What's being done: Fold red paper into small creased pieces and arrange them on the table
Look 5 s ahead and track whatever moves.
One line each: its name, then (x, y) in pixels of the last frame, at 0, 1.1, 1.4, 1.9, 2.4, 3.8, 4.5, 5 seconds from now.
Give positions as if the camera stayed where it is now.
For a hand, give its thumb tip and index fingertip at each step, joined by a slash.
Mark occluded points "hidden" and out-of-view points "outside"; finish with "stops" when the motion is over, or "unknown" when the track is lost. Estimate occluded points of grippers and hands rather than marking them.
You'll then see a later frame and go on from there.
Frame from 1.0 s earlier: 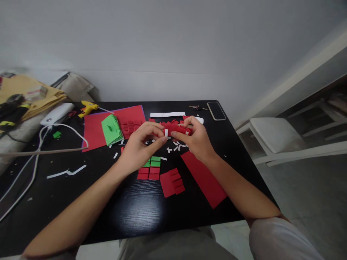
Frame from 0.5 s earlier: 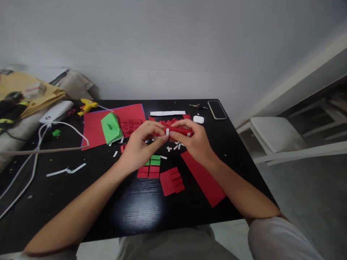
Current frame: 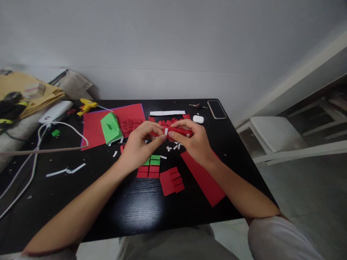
red pleated paper strip: (177, 133) (177, 135) (178, 132) (174, 137) (173, 142) (168, 143) (168, 146) (167, 146)
left hand: (167, 135)/(164, 138) (168, 132)/(158, 146) (166, 136)/(160, 142) (166, 133)/(163, 135) (169, 139)/(164, 143) (165, 138)/(163, 138) (163, 139)/(164, 142) (163, 139)/(164, 141)
right hand: (168, 133)/(171, 128) (166, 134)/(171, 131) (170, 129)/(174, 125) (163, 138)/(168, 133) (165, 137)/(170, 130) (170, 132)/(168, 133) (171, 137)/(163, 137) (169, 136)/(164, 138)

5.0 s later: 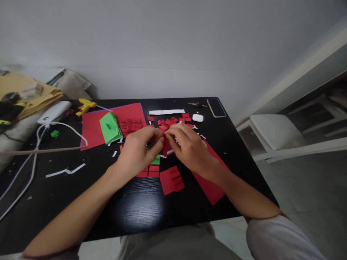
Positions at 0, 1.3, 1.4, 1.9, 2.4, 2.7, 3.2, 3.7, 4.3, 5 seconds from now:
red pleated paper strip: (166, 145) (162, 134) (160, 133) (162, 127) (160, 129) (159, 129) (158, 130) (154, 134) (153, 129) (159, 137)
left hand: (162, 139)/(163, 141) (157, 130)/(154, 130) (156, 128)/(153, 128) (160, 131)/(154, 123) (165, 144)/(160, 147) (164, 145)/(160, 147) (166, 146)/(163, 139) (163, 146)/(163, 146) (164, 138)/(160, 141) (161, 143)/(157, 146)
right hand: (168, 135)/(163, 137) (178, 123)/(177, 127) (172, 125)/(174, 133) (163, 139)/(166, 133) (164, 143)/(167, 134) (164, 144)/(172, 133) (167, 142)/(173, 133) (165, 139)/(167, 132) (166, 133)/(170, 134) (169, 139)/(163, 142)

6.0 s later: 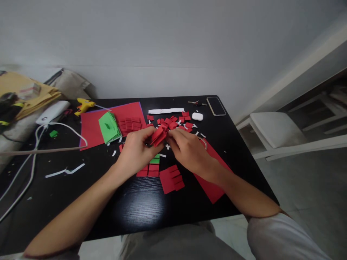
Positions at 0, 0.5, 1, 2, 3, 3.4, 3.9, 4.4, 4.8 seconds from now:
red pleated paper strip: (159, 136) (159, 136) (159, 135) (156, 139) (159, 134) (163, 157) (166, 177) (168, 175) (164, 177)
left hand: (162, 142)/(158, 145) (163, 141)/(161, 143) (163, 142)/(161, 143) (153, 139)/(157, 137) (158, 131)/(149, 126) (162, 157)/(154, 152) (164, 173)/(160, 178) (162, 178)/(160, 171) (160, 179)/(158, 180)
right hand: (168, 137)/(166, 141) (168, 137)/(166, 140) (168, 137)/(166, 141) (171, 127)/(170, 130) (171, 134)/(167, 136) (166, 155)/(170, 142) (166, 180)/(167, 158) (171, 184)/(167, 161) (171, 179)/(168, 156)

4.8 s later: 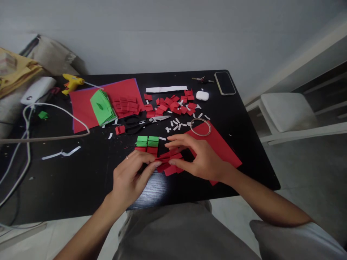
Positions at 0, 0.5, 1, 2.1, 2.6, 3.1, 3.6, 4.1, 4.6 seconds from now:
red pleated paper strip: (163, 160) (156, 164) (161, 158) stops
red paper card with folded tabs: (175, 165) (173, 164) (175, 156) stops
left hand: (158, 162)/(156, 163) (154, 157)/(150, 164) (158, 153)/(157, 154) (157, 154)/(156, 155) stops
right hand: (170, 162)/(167, 139) (174, 166)/(172, 156) (170, 162)/(170, 144) (171, 161)/(168, 147) stops

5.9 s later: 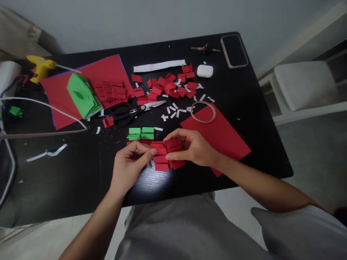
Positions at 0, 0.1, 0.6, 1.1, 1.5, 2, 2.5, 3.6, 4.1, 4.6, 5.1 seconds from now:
red pleated paper strip: (160, 156) (160, 157) (163, 157) (163, 160) (163, 157) (163, 150) (166, 161) (166, 160) (169, 163) stops
red paper card with folded tabs: (174, 153) (174, 154) (176, 150) (175, 152) (177, 151) (179, 148) (179, 155) (174, 162) (174, 162) stops
left hand: (155, 149)/(152, 155) (156, 149)/(151, 154) (161, 153)/(158, 144) (163, 149)/(161, 152) (163, 151)/(162, 152) (171, 158)/(168, 156) (168, 161)/(166, 156) (167, 182)/(171, 169) (172, 176)/(173, 154) (174, 185)/(172, 156) (172, 184)/(170, 156)
right hand: (167, 161)/(165, 143) (167, 161)/(165, 143) (169, 159)/(167, 143) (168, 161)/(166, 146) (169, 158)/(169, 143) (169, 153)/(171, 137) (171, 161)/(176, 157) (178, 172)/(170, 156) (179, 172)/(169, 153) (171, 180)/(172, 153) (166, 182)/(171, 153)

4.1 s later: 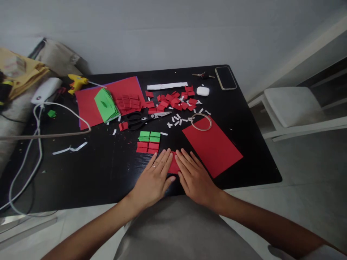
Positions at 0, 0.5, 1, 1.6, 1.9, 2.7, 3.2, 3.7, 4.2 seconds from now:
red pleated paper strip: (171, 163) (172, 164) (171, 165) (171, 164) (171, 166) (168, 145) (166, 145) (166, 145) (163, 144)
red paper card with folded tabs: (176, 163) (176, 164) (175, 165) (176, 165) (179, 166) (179, 144) (174, 143) (174, 142) (169, 140)
left hand: (174, 176)/(175, 156) (175, 185)/(174, 157) (173, 184)/(173, 157) (179, 190)/(173, 157) (177, 184)/(175, 159) (167, 150)/(166, 142) (140, 147)/(145, 138) (154, 160)/(156, 143) (162, 162)/(157, 141)
right hand: (180, 172)/(172, 154) (172, 180)/(174, 155) (168, 181)/(174, 153) (174, 187)/(174, 158) (180, 176)/(174, 162) (178, 145)/(180, 134) (175, 146)/(167, 132) (161, 163)/(161, 136) (158, 157)/(157, 133)

